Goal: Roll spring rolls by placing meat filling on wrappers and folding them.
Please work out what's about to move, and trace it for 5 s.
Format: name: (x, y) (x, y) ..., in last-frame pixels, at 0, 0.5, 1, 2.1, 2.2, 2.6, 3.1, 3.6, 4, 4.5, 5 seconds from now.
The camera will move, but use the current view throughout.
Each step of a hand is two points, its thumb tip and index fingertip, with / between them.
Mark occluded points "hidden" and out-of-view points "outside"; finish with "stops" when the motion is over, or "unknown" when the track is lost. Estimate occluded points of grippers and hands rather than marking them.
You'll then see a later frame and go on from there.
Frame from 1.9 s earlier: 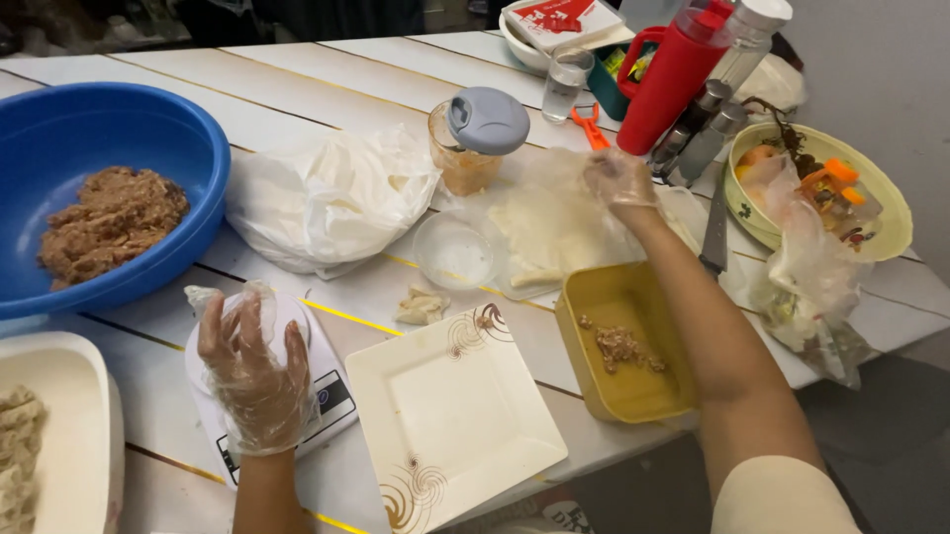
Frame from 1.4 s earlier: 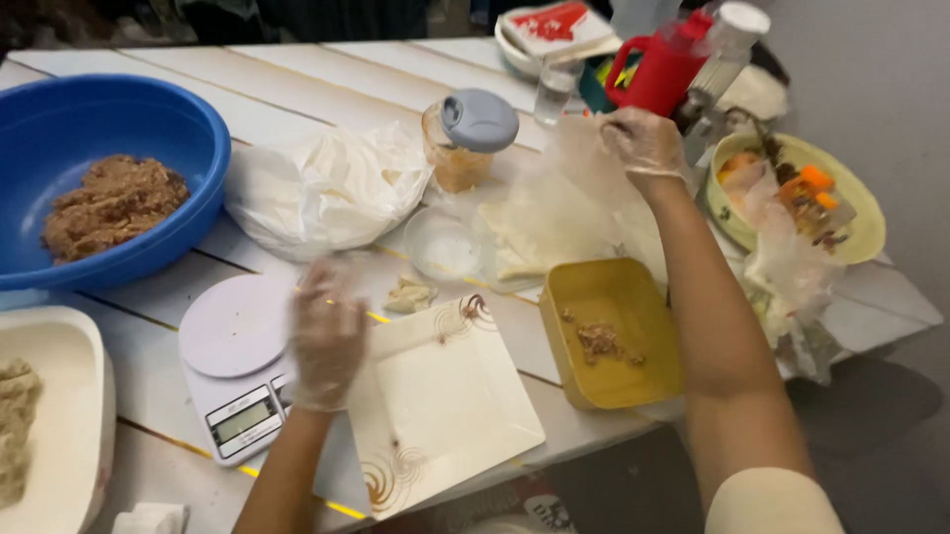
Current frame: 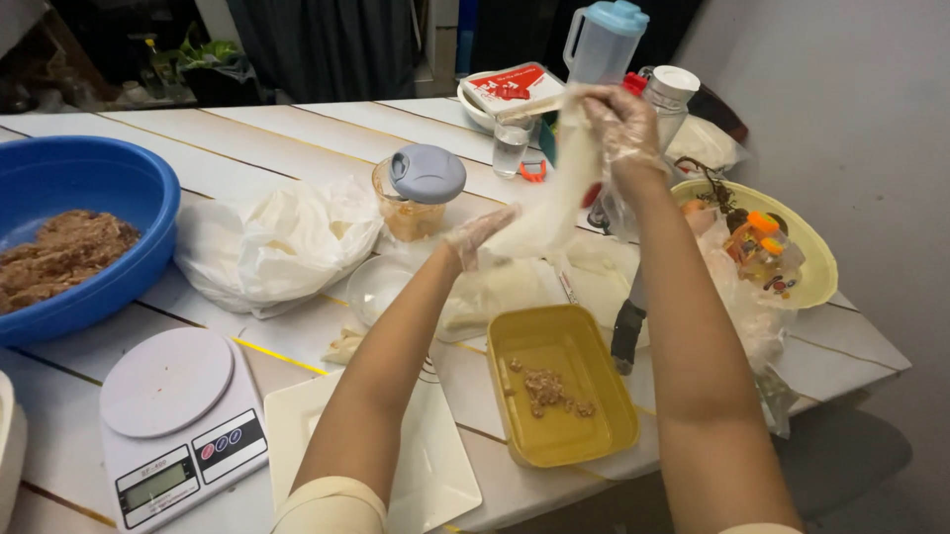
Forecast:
thin round spring roll wrapper: (561, 185) (659, 211) (418, 401) (344, 461) (369, 458) (354, 457) (354, 457) (354, 457) (354, 457) (354, 457) (379, 469)
left hand: (504, 257)/(518, 218) (496, 246)/(476, 225) (372, 372)/(366, 311) (303, 494)/(310, 477) (338, 510)/(337, 493) (346, 513)/(341, 515) (299, 502)/(301, 483) (301, 505)/(304, 484) (302, 511)/(300, 494) (325, 464)/(328, 446) (394, 401)/(390, 402)
right hand: (588, 106)/(581, 102) (650, 147)/(639, 140) (404, 312)/(402, 298) (384, 449)/(384, 446) (407, 403)/(403, 395) (457, 363)/(455, 342) (590, 415)/(577, 408) (578, 402)/(564, 406) (507, 377)/(501, 366) (493, 380)/(495, 378) (532, 410)/(528, 397)

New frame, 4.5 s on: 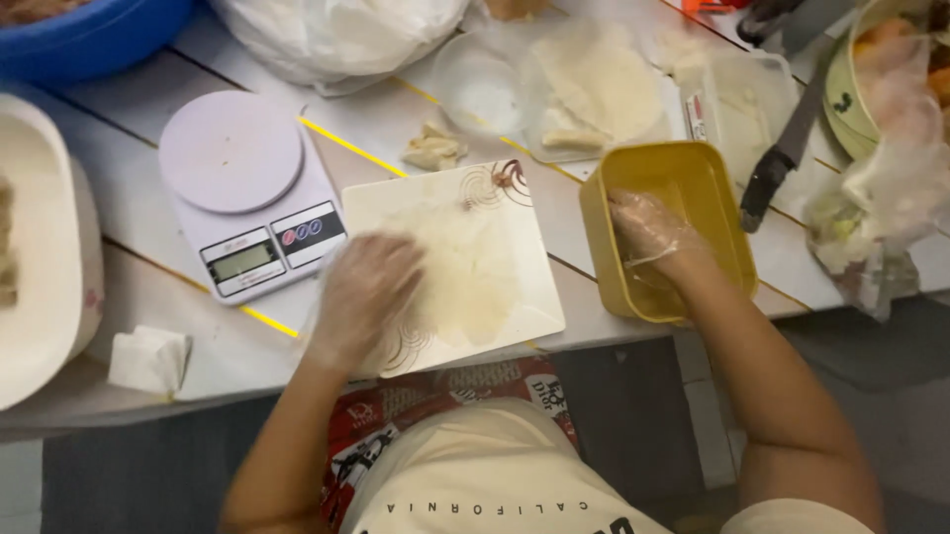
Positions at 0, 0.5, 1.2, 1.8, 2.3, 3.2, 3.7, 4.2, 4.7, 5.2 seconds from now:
thin round spring roll wrapper: (453, 276) (452, 282) (443, 251) stops
small portion of meat filling: hidden (657, 236) (467, 268) (451, 268) (458, 273) (461, 278) (464, 275) (469, 278) (467, 273) (458, 278)
left hand: (423, 272)/(427, 255) (473, 218)/(468, 219) (399, 246)/(394, 224) (453, 287)/(448, 266) (450, 282)/(449, 282) (452, 287)/(448, 278) (451, 292)/(451, 284) (467, 288)/(470, 281) (469, 292)/(461, 267) (442, 293)/(431, 269)
right hand: (595, 213)/(592, 211) (663, 254)/(666, 239) (458, 279)/(457, 256) (470, 281)/(452, 263) (469, 283)/(462, 273) (470, 283)/(461, 268) (474, 284)/(467, 272) (476, 285)/(469, 264) (633, 253)/(659, 244) (672, 236)/(674, 229)

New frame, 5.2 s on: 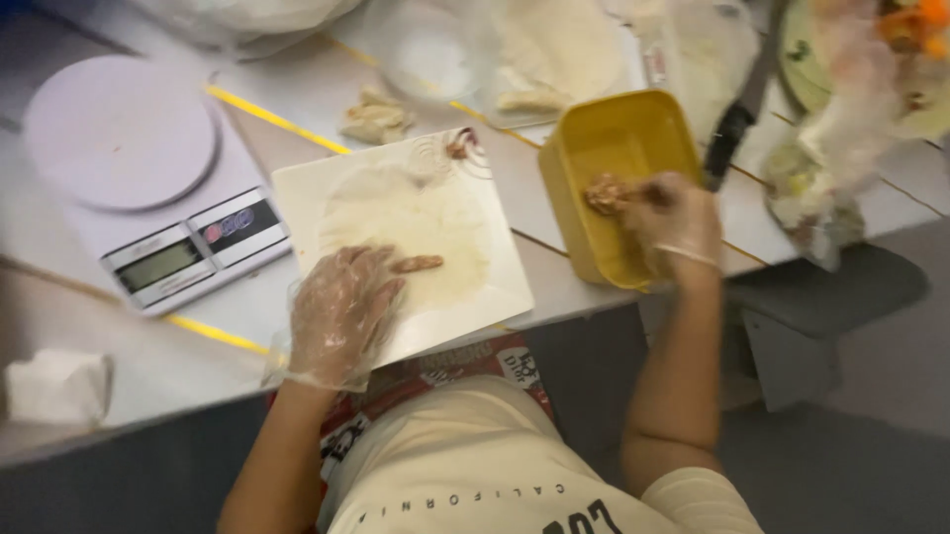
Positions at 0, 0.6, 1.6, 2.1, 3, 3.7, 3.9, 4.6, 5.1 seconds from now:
left hand: (401, 283)/(386, 257) (393, 294)/(396, 276) (415, 273)/(414, 272) (393, 280)/(393, 274) (392, 276)/(393, 269) (413, 270)/(418, 271) (406, 273)/(407, 274) (407, 270)/(405, 266) (389, 277)/(390, 268)
right hand: (639, 202)/(642, 195) (447, 264)/(435, 257) (428, 272)/(419, 262) (440, 272)/(432, 257) (427, 270)/(421, 252) (428, 275)/(421, 261) (419, 273)/(420, 261) (416, 273)/(410, 264) (423, 273)/(419, 261)

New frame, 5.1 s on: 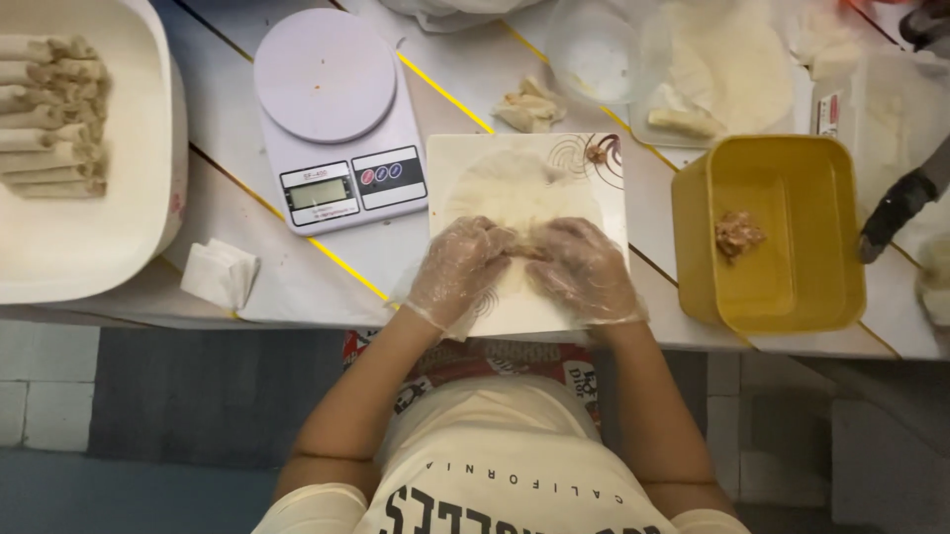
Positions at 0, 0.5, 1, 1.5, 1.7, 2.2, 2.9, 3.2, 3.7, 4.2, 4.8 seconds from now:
small portion of meat filling: (520, 249) (527, 247) (529, 250) (530, 244) (529, 244) (530, 247) (532, 245) (532, 247) (542, 239) stops
left hand: (505, 256)/(509, 247) (511, 259)/(520, 246) (507, 251)/(508, 248) (516, 248)/(517, 245) (520, 251)/(521, 245) (508, 252)/(510, 245) (498, 250)/(512, 245) (502, 255)/(511, 245) (499, 236)/(504, 215) (471, 201)/(467, 201) (455, 211)/(448, 207)
right hand: (536, 261)/(538, 248) (535, 257)/(532, 247) (539, 259)/(539, 243) (535, 256)/(533, 246) (531, 259)/(533, 247) (544, 258)/(545, 248) (537, 254)/(535, 246) (539, 256)/(537, 244) (562, 251)/(567, 219) (551, 181)/(556, 171) (543, 156)/(541, 148)

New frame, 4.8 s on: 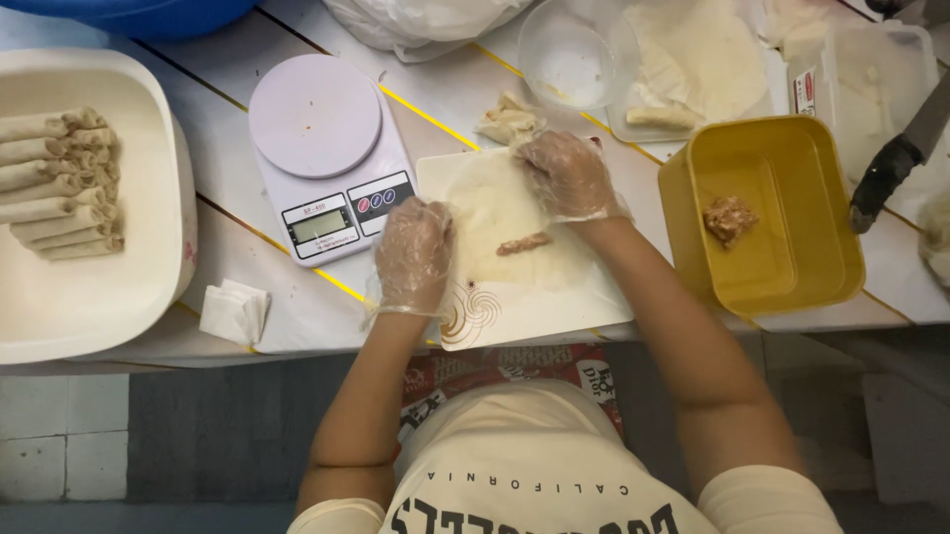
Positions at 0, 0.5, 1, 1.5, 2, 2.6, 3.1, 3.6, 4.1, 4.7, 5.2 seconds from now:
thin round spring roll wrapper: (512, 220) (517, 224) (602, 282) (543, 242) (532, 219) (534, 216) (542, 212) (573, 241) (576, 242) (533, 236) (532, 242)
left hand: (446, 229)/(439, 227) (421, 237)/(413, 217) (519, 289)/(523, 280) (469, 267)/(475, 256) (491, 263)/(502, 258) (500, 261)/(513, 247) (516, 237)/(503, 203) (584, 218)/(594, 203) (578, 192)/(581, 198) (523, 217)/(517, 208) (513, 223)/(527, 214)
right hand: (525, 167)/(521, 161) (450, 271)/(451, 262) (560, 305)/(552, 277) (538, 267)/(533, 253) (547, 241)/(541, 230) (552, 245)/(544, 234) (543, 272)/(523, 249) (627, 231)/(629, 212) (631, 235)/(632, 216) (544, 261)/(549, 240) (540, 269)/(533, 247)

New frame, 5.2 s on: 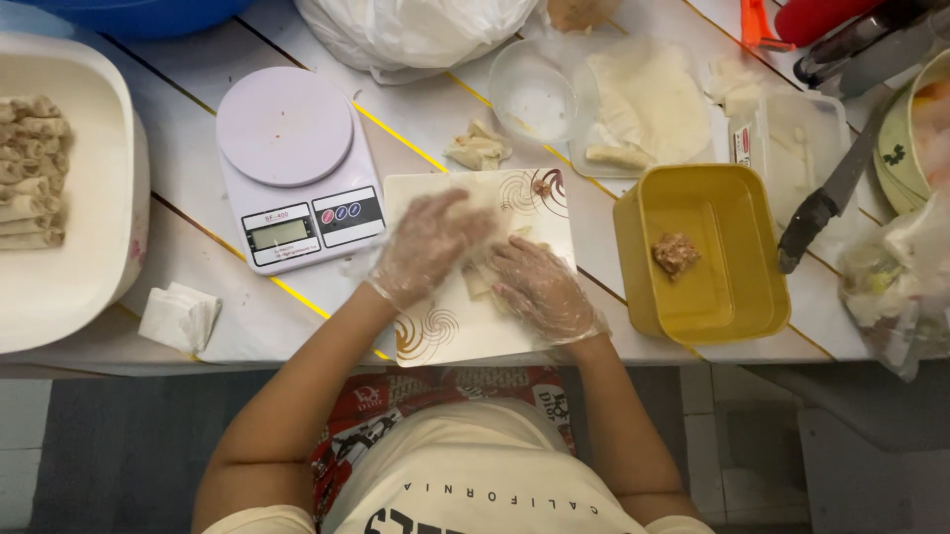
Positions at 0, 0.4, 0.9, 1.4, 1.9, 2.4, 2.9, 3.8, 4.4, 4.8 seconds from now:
left hand: (471, 238)/(485, 231) (486, 243)/(505, 212) (444, 289)/(473, 277) (449, 286)/(465, 265) (446, 290)/(464, 270) (441, 292)/(456, 281) (444, 291)/(457, 278) (449, 290)/(459, 279) (458, 296)/(455, 299) (459, 286)/(456, 283)
right hand: (494, 284)/(488, 262) (491, 288)/(486, 259) (488, 303)/(482, 277) (523, 271)/(486, 243) (512, 205)/(477, 177) (536, 169)/(530, 174) (508, 264)/(468, 247) (499, 256)/(471, 239) (490, 292)/(473, 278) (503, 310)/(486, 288)

